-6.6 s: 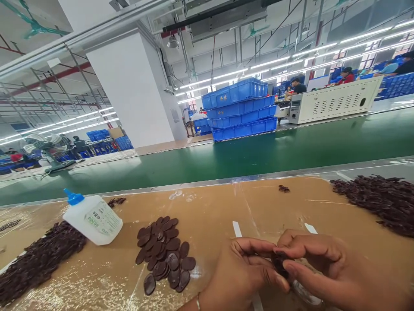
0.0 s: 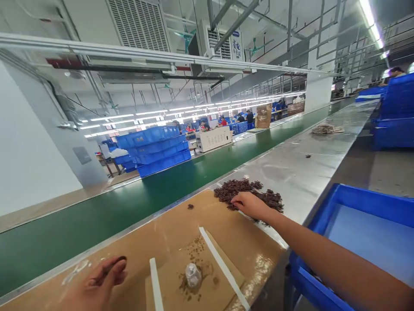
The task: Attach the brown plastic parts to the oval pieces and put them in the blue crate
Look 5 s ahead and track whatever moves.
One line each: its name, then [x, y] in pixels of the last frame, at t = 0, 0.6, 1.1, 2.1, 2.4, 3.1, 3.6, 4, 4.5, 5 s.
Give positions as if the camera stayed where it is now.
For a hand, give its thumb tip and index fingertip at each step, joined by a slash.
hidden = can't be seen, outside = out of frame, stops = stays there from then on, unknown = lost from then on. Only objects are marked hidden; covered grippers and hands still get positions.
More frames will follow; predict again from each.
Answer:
brown oval piece: [120, 260] [142, 256] [147, 261] [144, 264] [138, 263] [142, 262] [147, 257] [161, 266] [163, 270] [164, 270]
brown legged plastic part: hidden hidden [185, 225] [184, 269] [186, 268] [190, 258] [189, 258] [179, 245] [167, 256] [164, 264]
left hand: [126, 257]/[125, 257] [145, 260]/[147, 256] [151, 256]/[149, 252] [153, 257]/[153, 251] [149, 252]/[149, 250] [151, 254]/[150, 250] [155, 257]/[151, 242] [166, 269]/[162, 253] [170, 277]/[164, 255] [169, 280]/[166, 257]
right hand: [231, 202]/[232, 201] [225, 197]/[225, 197] [180, 222]/[179, 223] [183, 276]/[189, 273] [187, 270]/[191, 270] [193, 261]/[195, 264] [192, 262]/[194, 264] [172, 246]/[178, 243] [165, 256]/[168, 253] [166, 266]/[166, 263]

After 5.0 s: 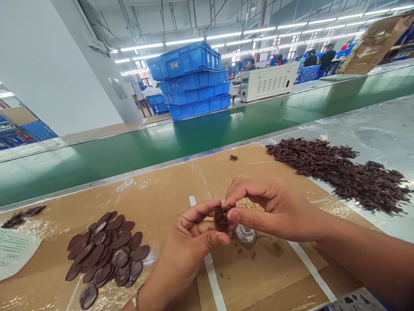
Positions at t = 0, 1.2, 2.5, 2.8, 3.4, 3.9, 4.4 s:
right hand: [228, 218]/[225, 213] [222, 223]/[228, 223] [221, 223]/[229, 225] stops

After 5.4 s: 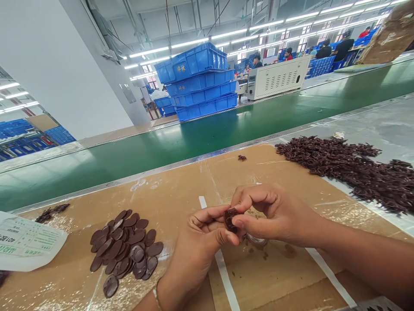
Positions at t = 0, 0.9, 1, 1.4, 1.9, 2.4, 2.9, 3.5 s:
right hand: [232, 222]/[241, 226] [233, 224]/[243, 227] [232, 223]/[242, 227] [232, 222]/[242, 226] [233, 222]/[243, 226] [233, 222]/[244, 225] [233, 222]/[243, 226] [236, 220]/[228, 215]

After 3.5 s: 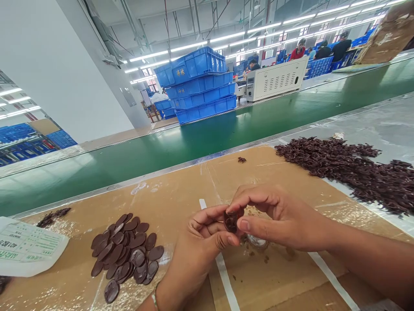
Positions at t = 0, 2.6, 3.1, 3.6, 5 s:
brown oval piece: hidden hidden hidden [200, 200] [208, 212]
right hand: [236, 223]/[228, 219] outside outside/[401, 192] [309, 173]/[310, 170] [253, 187]/[251, 186]

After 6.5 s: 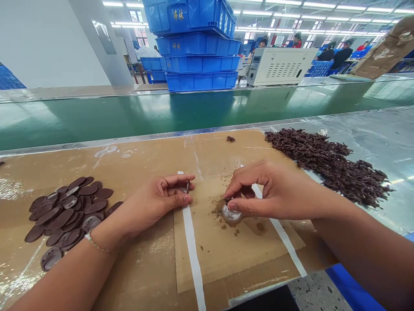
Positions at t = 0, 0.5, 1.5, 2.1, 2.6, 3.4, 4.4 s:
brown oval piece: [188, 186] [188, 186] [188, 185] [212, 195] [213, 196] [211, 198] [205, 208]
brown legged plastic part: [228, 201] [239, 191] [238, 187] [225, 184] [219, 191] [215, 198] [209, 204]
left hand: [196, 195]/[196, 178] [197, 196]/[196, 178] [200, 193]/[194, 177] [221, 207]/[217, 181] [221, 206]/[220, 182] [224, 211]/[220, 183] [220, 200]/[205, 196]
right hand: [230, 205]/[227, 207] [241, 194]/[238, 196] [234, 184]/[234, 187] [227, 181]/[225, 181] [222, 191]/[219, 191] [219, 203]/[219, 203] [210, 209]/[222, 209]

